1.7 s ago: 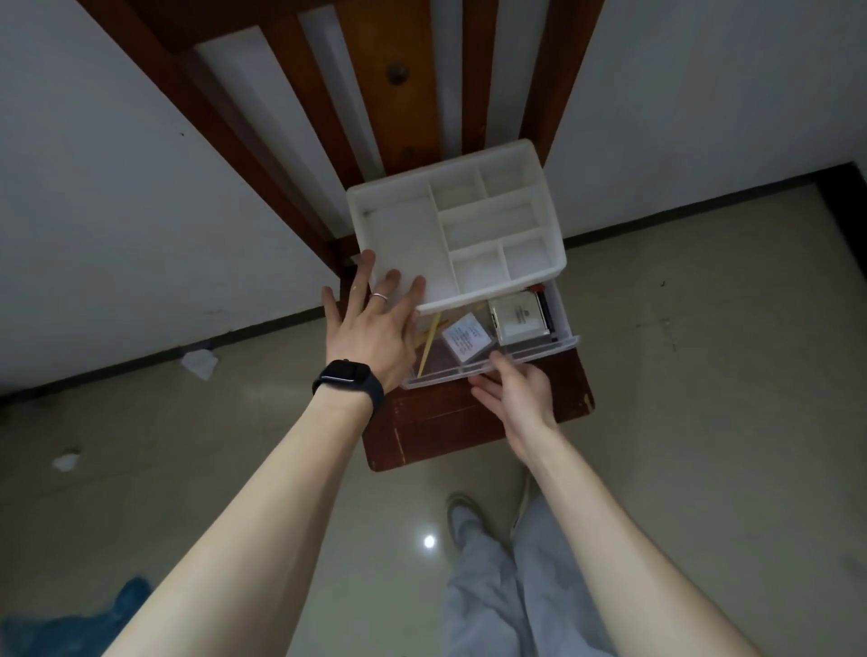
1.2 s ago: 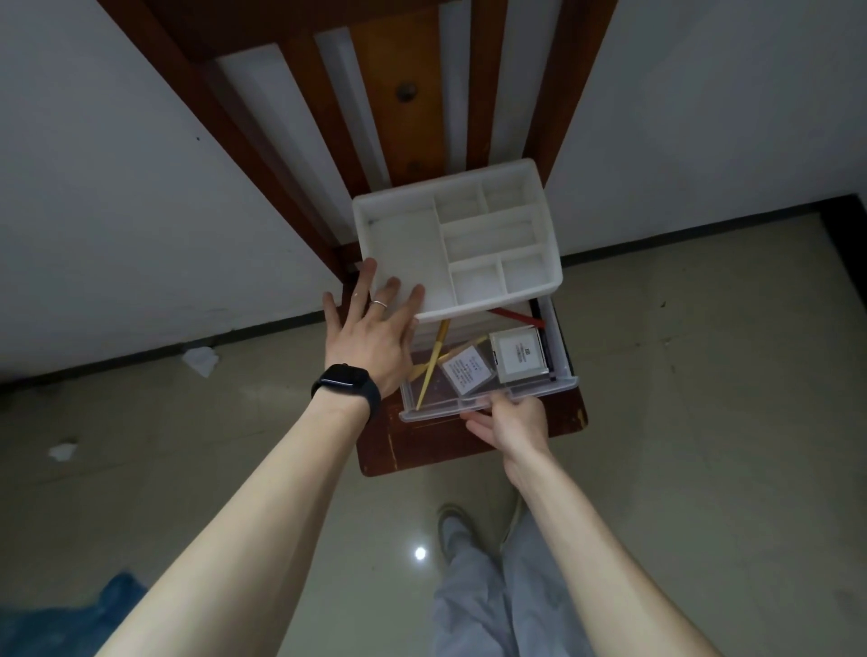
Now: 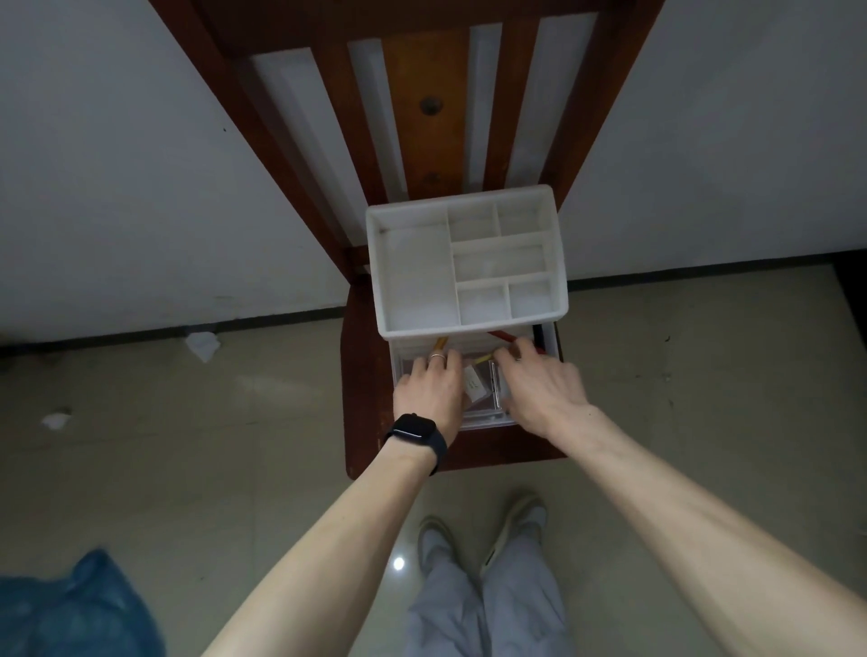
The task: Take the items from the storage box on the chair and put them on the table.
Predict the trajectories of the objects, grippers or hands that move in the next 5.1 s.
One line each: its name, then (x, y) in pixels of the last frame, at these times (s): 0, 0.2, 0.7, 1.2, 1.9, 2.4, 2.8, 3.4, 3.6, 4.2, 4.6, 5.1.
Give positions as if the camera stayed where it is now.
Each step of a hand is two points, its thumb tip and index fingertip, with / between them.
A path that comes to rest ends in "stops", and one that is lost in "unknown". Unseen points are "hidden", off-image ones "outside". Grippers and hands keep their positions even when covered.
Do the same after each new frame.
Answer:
small clear square compact: (473, 383) (472, 379) (458, 383) (327, 487) hidden hidden hidden hidden hidden hidden hidden hidden
larger white square compact: (501, 385) (503, 383) (527, 375) (612, 513) hidden hidden hidden hidden hidden hidden hidden hidden
left hand: (461, 389)/(450, 356) (464, 385)/(451, 355) (452, 378)/(448, 355) (367, 399)/(355, 377) unknown
right hand: (510, 394)/(504, 353) (511, 389)/(512, 350) (516, 369)/(538, 351) (585, 397)/(580, 394) unknown

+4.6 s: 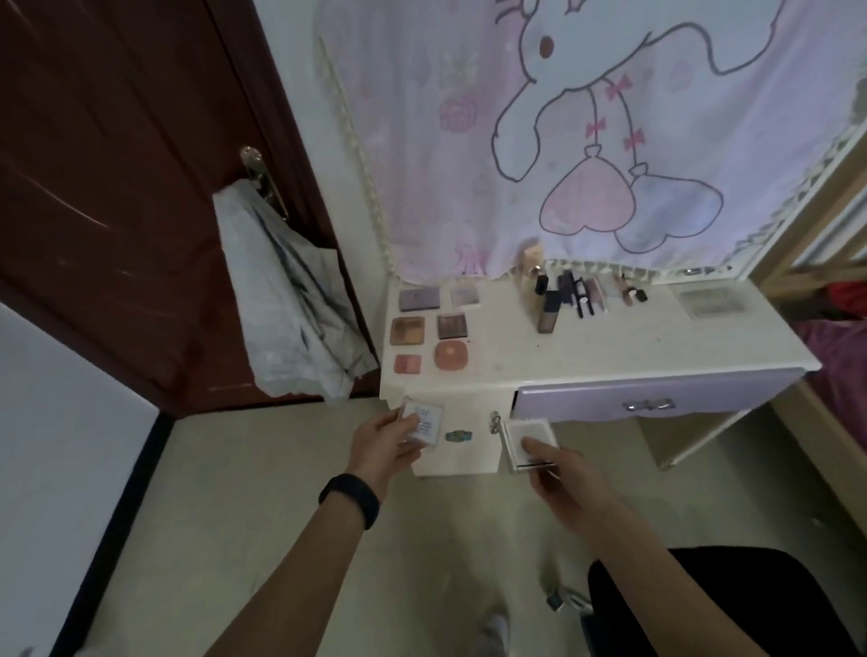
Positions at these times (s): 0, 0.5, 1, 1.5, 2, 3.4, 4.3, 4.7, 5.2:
small clear square compact: (421, 423) (429, 300) (414, 273) (414, 272) (432, 272) (482, 313) (495, 334) hidden hidden
larger white square compact: (530, 443) (500, 335) (480, 312) (481, 308) (480, 310) (480, 310) (480, 310) hidden hidden
left hand: (418, 419)/(415, 412) (431, 326)/(431, 325) (415, 302)/(417, 304) (417, 301)/(417, 304) (435, 305)/(437, 306) (446, 362)/(454, 334) (591, 446)/(619, 434) unknown
right hand: (518, 448)/(523, 449) (500, 330)/(499, 333) (477, 325)/(481, 311) (473, 322)/(480, 307) (472, 314)/(483, 313) (480, 354)/(497, 342) (656, 545)/(678, 524) unknown

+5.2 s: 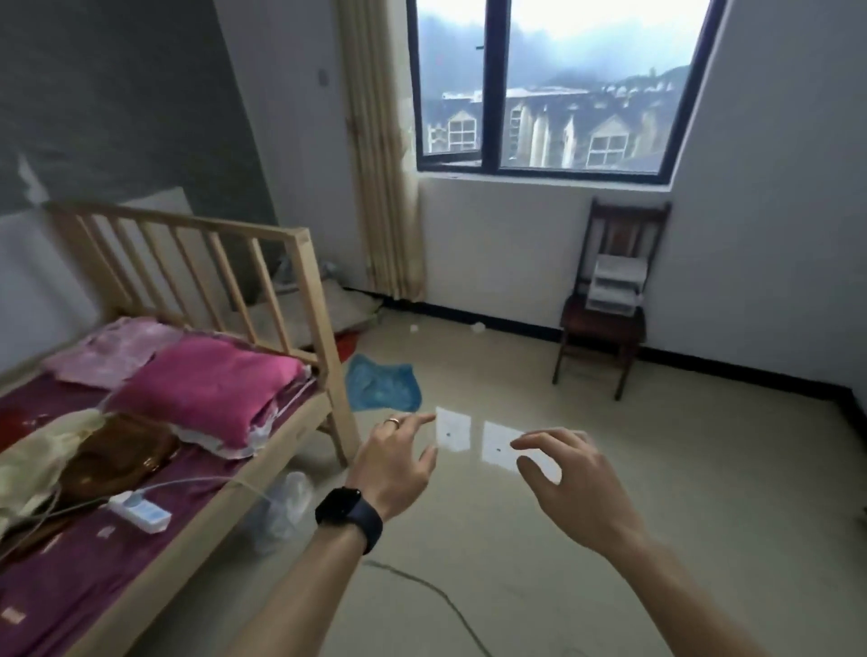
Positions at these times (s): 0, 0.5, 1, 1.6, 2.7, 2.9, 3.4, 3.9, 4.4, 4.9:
yellow makeup brush with dark tip: hidden hidden (602, 285) (602, 285) (607, 280) (605, 285) (607, 280) (602, 239) (577, 214) (532, 259)
yellow makeup brush with pale bristles: hidden hidden hidden (613, 295) (613, 295) (611, 295) (610, 289) (632, 241) (599, 215) (540, 230)
red cosmetic pencil: hidden hidden hidden hidden (613, 287) (613, 287) (614, 284) (636, 237) (606, 215) (550, 229)
left hand: (435, 444)/(433, 412) (540, 309)/(546, 292) (590, 232)/(595, 221) (596, 235)/(599, 231) (602, 282)/(600, 283) (597, 284)/(597, 289) (601, 280)/(602, 283) (602, 244)/(602, 245) (579, 218)/(578, 218) (536, 258)/(534, 260)
right hand: (521, 461)/(509, 448) (599, 322)/(594, 310) (640, 235)/(638, 227) (635, 233)/(633, 230) (620, 289)/(622, 290) (616, 295)/(616, 293) (625, 289)/(621, 288) (634, 244)/(633, 244) (601, 217)/(598, 218) (548, 233)/(545, 233)

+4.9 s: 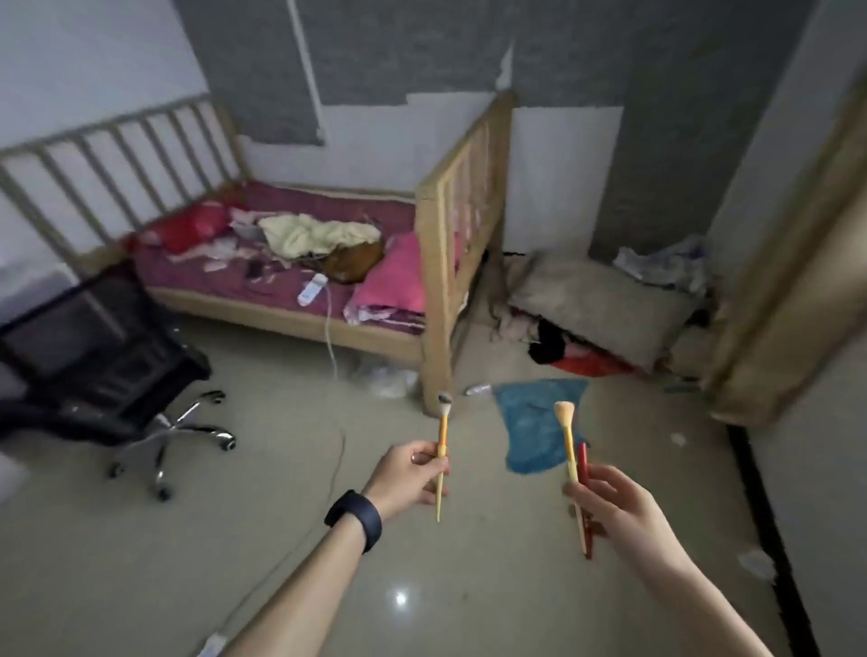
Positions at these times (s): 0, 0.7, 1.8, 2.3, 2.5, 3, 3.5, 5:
yellow makeup brush with dark tip: (442, 455) outside outside outside outside outside outside outside
yellow makeup brush with pale bristles: (573, 471) (66, 366) outside outside outside outside outside outside
red cosmetic pencil: (585, 499) (70, 367) outside outside outside outside outside outside
left hand: (444, 463)/(447, 462) outside outside outside outside outside outside outside
right hand: (567, 494)/(568, 486) (62, 378)/(53, 361) outside outside outside outside outside outside

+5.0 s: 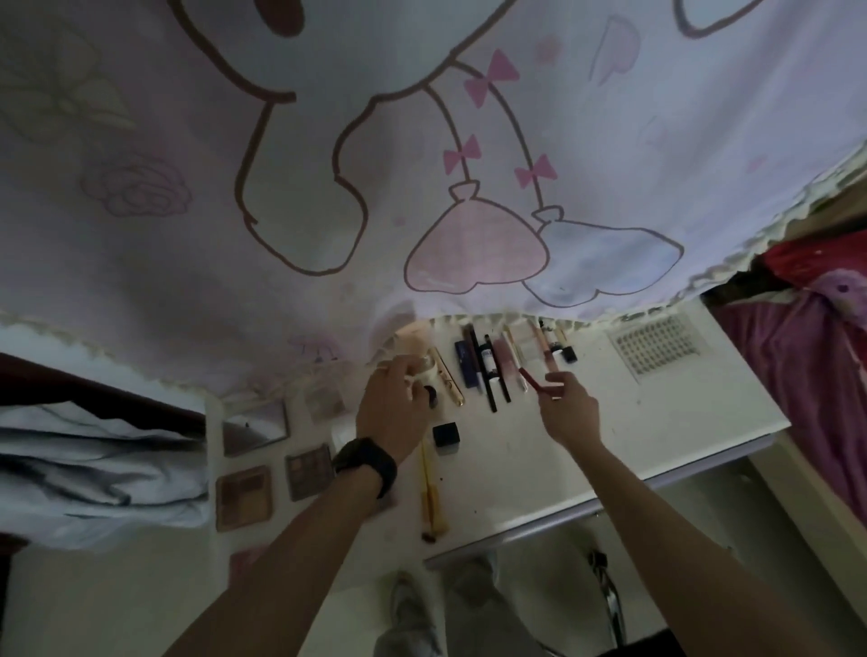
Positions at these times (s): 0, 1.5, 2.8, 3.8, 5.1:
red cosmetic pencil: (534, 383) (540, 346) (521, 362) (515, 354) (515, 354)
left hand: (418, 381)/(426, 363) (522, 348)/(504, 321) (510, 352)/(503, 336) (510, 343)/(515, 333) (416, 548)/(423, 508)
right hand: (545, 395)/(546, 381) (551, 354)/(549, 353) (534, 373)/(534, 368) (550, 412)/(555, 416) (455, 539)/(441, 500)

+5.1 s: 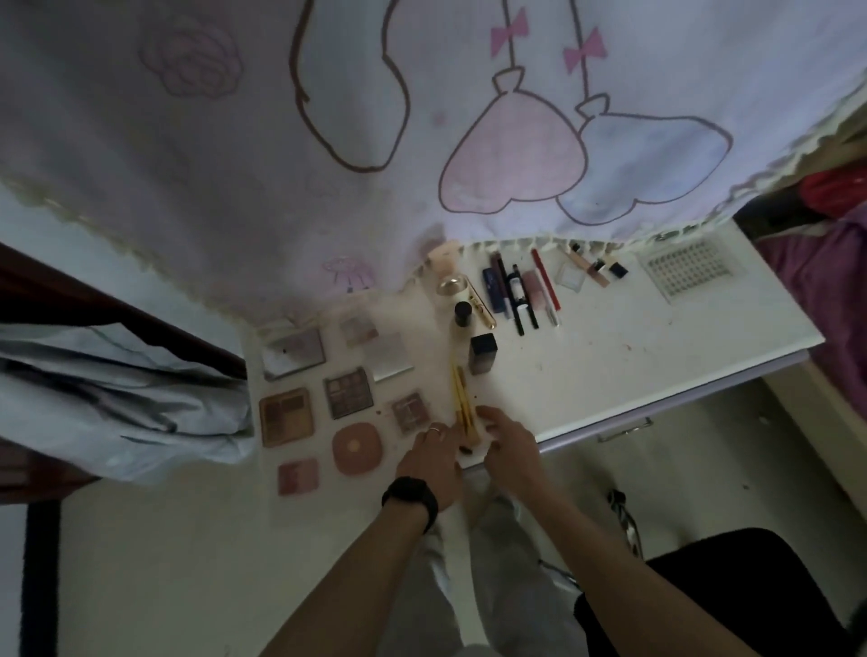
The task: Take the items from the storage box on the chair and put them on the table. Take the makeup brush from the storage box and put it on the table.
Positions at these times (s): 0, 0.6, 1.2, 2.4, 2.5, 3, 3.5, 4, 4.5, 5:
yellow makeup brush with dark tip: (461, 410) (455, 430) hidden hidden hidden hidden hidden hidden hidden hidden
yellow makeup brush with pale bristles: (469, 406) (466, 435) hidden hidden hidden hidden hidden hidden hidden hidden
left hand: (455, 455)/(459, 421) (553, 534)/(572, 502) unknown
right hand: (491, 448)/(476, 415) (622, 642)/(617, 605) unknown

